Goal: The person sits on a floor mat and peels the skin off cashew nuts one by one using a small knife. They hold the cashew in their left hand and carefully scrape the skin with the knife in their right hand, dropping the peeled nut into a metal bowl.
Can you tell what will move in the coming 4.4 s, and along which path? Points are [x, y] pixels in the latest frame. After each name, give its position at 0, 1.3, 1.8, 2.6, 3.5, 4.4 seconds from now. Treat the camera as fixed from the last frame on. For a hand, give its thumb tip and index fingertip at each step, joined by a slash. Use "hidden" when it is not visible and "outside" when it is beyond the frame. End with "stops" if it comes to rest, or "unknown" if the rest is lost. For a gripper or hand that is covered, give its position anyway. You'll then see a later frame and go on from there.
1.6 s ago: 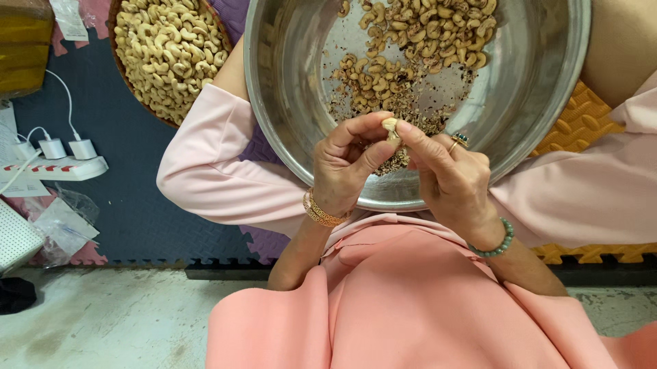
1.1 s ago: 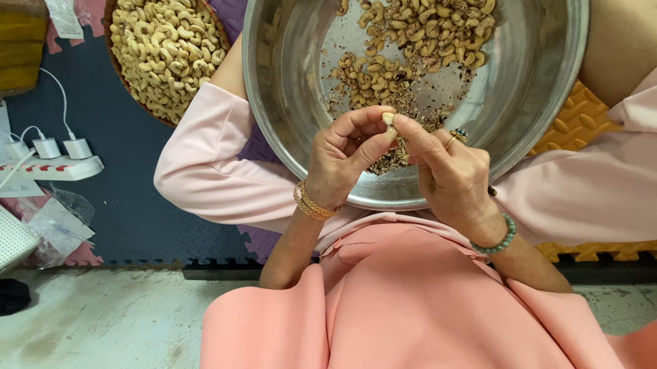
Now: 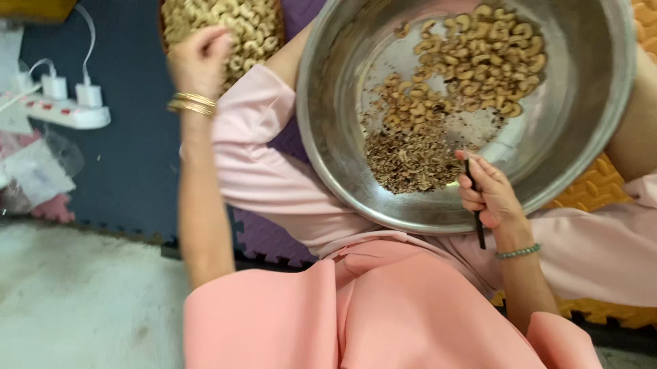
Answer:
small black-handled knife: [474, 200] [471, 190] [484, 180] [519, 151] [498, 163] [517, 183]
cashew nut: hidden [424, 71] [460, 125] [470, 140] [464, 132] [465, 138]
left hand: [229, 39]/[229, 30] [426, 76]/[427, 67] [449, 129]/[462, 111] [459, 141]/[469, 123] [447, 138]/[466, 118] [449, 145]/[462, 123]
right hand: [471, 162]/[456, 154] [473, 159]/[459, 151] [478, 155]/[467, 128] [484, 166]/[469, 149] [513, 163]/[506, 150] [485, 163]/[485, 143]

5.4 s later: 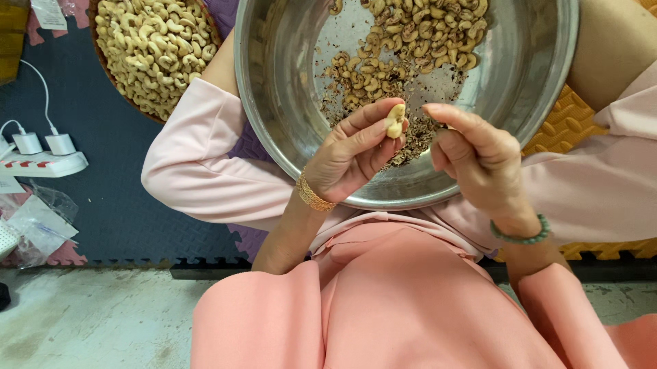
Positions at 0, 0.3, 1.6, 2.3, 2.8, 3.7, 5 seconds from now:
small black-handled knife: [446, 127] hidden hidden hidden hidden [412, 149] [416, 136]
cashew nut: [395, 120] [393, 122] [397, 126] [392, 135] [396, 128] stops
left hand: [382, 127]/[395, 102] [382, 125]/[393, 100] [383, 121]/[395, 106] [381, 129]/[398, 116] [385, 127]/[403, 112] [386, 127]/[403, 111] [386, 128]/[398, 107]
right hand: [442, 134]/[427, 111] [430, 148]/[413, 119] [437, 137]/[420, 115] [430, 162]/[405, 144] [438, 157]/[408, 144] [451, 153]/[411, 139] [443, 145]/[421, 124]

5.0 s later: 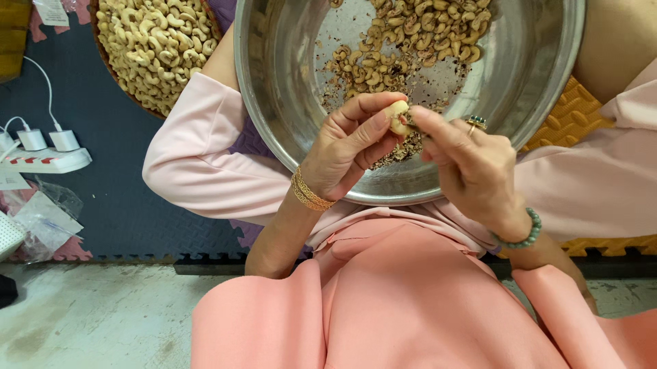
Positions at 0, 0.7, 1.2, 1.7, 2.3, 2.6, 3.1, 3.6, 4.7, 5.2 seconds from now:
small black-handled knife: [417, 128] hidden hidden hidden [461, 153] [459, 153] [435, 137] hidden [435, 129] [420, 122]
cashew nut: [398, 117] [401, 119] [400, 125] [403, 127] [399, 128] [400, 127] [401, 124] [405, 119] [360, 108] [349, 99]
left hand: [386, 119]/[399, 98] [388, 125]/[398, 101] [386, 123]/[406, 106] [390, 127]/[407, 105] [389, 128]/[407, 110] [388, 132]/[405, 109] [385, 130]/[396, 105] [394, 136]/[394, 120] [345, 106]/[349, 93] [344, 97]/[341, 86]
right hand: [445, 137]/[421, 115] [451, 137]/[414, 115] [443, 148]/[411, 136] [441, 146]/[425, 132] [451, 141]/[412, 129] [452, 145]/[410, 129] [442, 141]/[429, 128] [431, 148]/[424, 121] [439, 130]/[423, 120] [419, 128]/[406, 112]

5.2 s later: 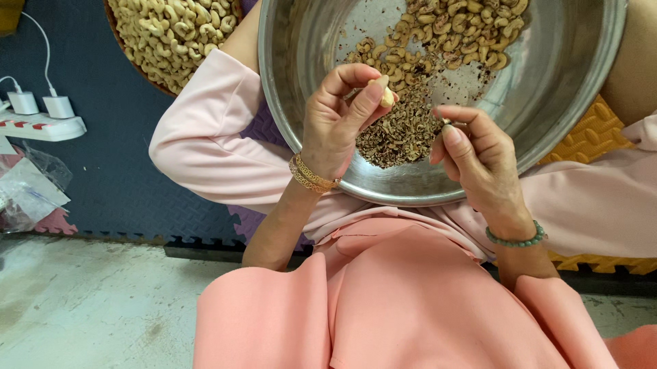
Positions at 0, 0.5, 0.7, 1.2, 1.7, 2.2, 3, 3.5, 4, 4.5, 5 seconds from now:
small black-handled knife: [450, 125] [448, 130] [425, 110] [415, 118] [413, 122] [422, 118] [430, 116] hidden hidden hidden hidden
cashew nut: [384, 93] [214, 29] [293, 54] [380, 96] [391, 105] [392, 106] [377, 86] hidden hidden hidden hidden
left hand: [380, 91]/[376, 79] [208, 24]/[207, 12] [285, 52]/[285, 34] [381, 111]/[368, 90] [393, 122]/[382, 98] [393, 125]/[381, 100] [368, 93]/[369, 75] [155, 7]/[153, 8] [176, 30]/[168, 24] [357, 125]/[362, 106] [377, 76]/[370, 66]
right hand: [449, 130]/[436, 113] [443, 124]/[430, 105] [426, 119]/[414, 94] [419, 127]/[409, 99] [422, 129]/[412, 105] [424, 128]/[416, 111] [428, 125]/[416, 109] [424, 128]/[410, 107] [418, 144]/[412, 126] [401, 175]/[392, 152] [431, 111]/[421, 97]

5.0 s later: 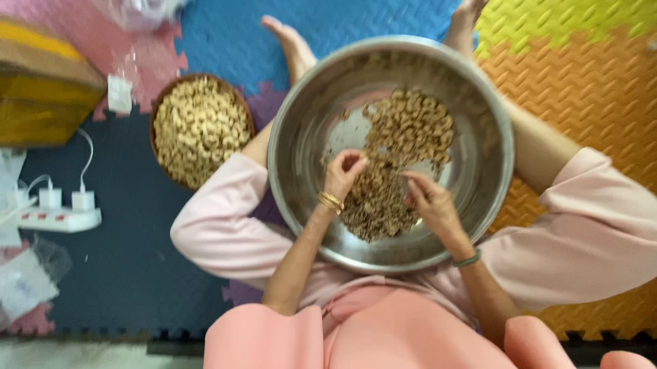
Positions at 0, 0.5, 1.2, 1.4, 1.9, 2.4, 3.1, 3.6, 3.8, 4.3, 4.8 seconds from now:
small black-handled knife: hidden [417, 177] hidden hidden hidden hidden [452, 200] [453, 201] [450, 201] [450, 201] [444, 199]
cashew nut: hidden [376, 157] [383, 169] [386, 170] [389, 172] [390, 167] [397, 172] stops
left hand: [367, 161]/[362, 154] [370, 159]/[371, 143] [374, 169]/[380, 154] [377, 170]/[383, 156] [378, 172]/[382, 157] [382, 168]/[386, 151] [388, 175]/[394, 156] [388, 184]/[395, 160] [390, 185]/[395, 158] stops
right hand: [412, 186]/[403, 176] [420, 182]/[408, 166] [407, 189]/[392, 173] [407, 190]/[393, 175] [406, 185]/[390, 176] [420, 193]/[405, 177] [431, 195]/[407, 179] [434, 191]/[408, 175] [430, 191]/[408, 172] [429, 190]/[407, 173] [421, 193]/[406, 167]

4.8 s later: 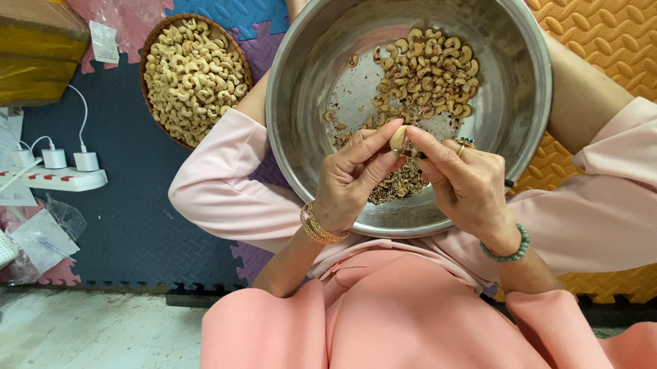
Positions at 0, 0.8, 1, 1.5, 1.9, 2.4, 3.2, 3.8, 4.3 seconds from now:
small black-handled knife: [452, 166] [449, 168] [453, 170] [449, 170] [442, 162] [425, 153] [411, 165] [404, 158] [418, 150]
left hand: [394, 157]/[393, 120] [388, 155]/[392, 122] [386, 156]/[391, 122] [387, 158]/[388, 123] [390, 158]/[390, 125] [375, 146]/[384, 121] [380, 145]/[385, 123] [381, 144]/[381, 122] [379, 144]/[377, 119]
right hand: [426, 160]/[408, 131] [424, 163]/[408, 131] [429, 165]/[407, 140] [422, 163]/[404, 138] [420, 155]/[404, 137] [431, 158]/[411, 136] [417, 167]/[398, 150] [415, 161]/[395, 147] [413, 153]/[396, 138]

